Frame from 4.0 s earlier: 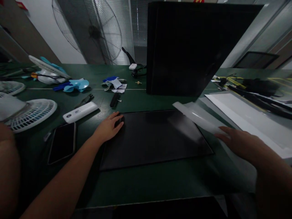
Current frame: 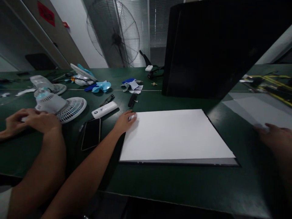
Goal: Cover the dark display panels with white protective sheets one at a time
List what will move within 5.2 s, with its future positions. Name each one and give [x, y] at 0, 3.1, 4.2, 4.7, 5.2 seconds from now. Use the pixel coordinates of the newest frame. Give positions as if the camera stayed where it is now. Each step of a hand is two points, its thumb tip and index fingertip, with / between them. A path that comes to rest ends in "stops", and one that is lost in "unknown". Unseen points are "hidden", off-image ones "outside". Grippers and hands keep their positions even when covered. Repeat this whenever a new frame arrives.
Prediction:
translucent plastic film: [265, 113] [265, 113] [265, 113] [243, 123] [233, 128]
left hand: [136, 117]/[136, 115] [135, 122]/[138, 117] [133, 119]/[130, 121] [133, 118]/[131, 116] [133, 118]/[131, 115]
right hand: [255, 126]/[267, 124] [211, 153]/[201, 137] unknown

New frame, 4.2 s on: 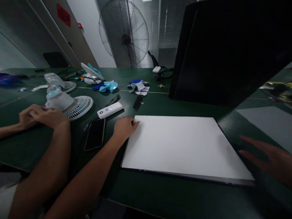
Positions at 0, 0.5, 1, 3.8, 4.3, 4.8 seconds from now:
translucent plastic film: [271, 123] [259, 135] [252, 142] [180, 142] stops
left hand: [139, 121]/[135, 123] [138, 120]/[136, 117] [138, 120]/[136, 117] [136, 120]/[136, 116] [137, 121]/[137, 117] [137, 120]/[137, 114]

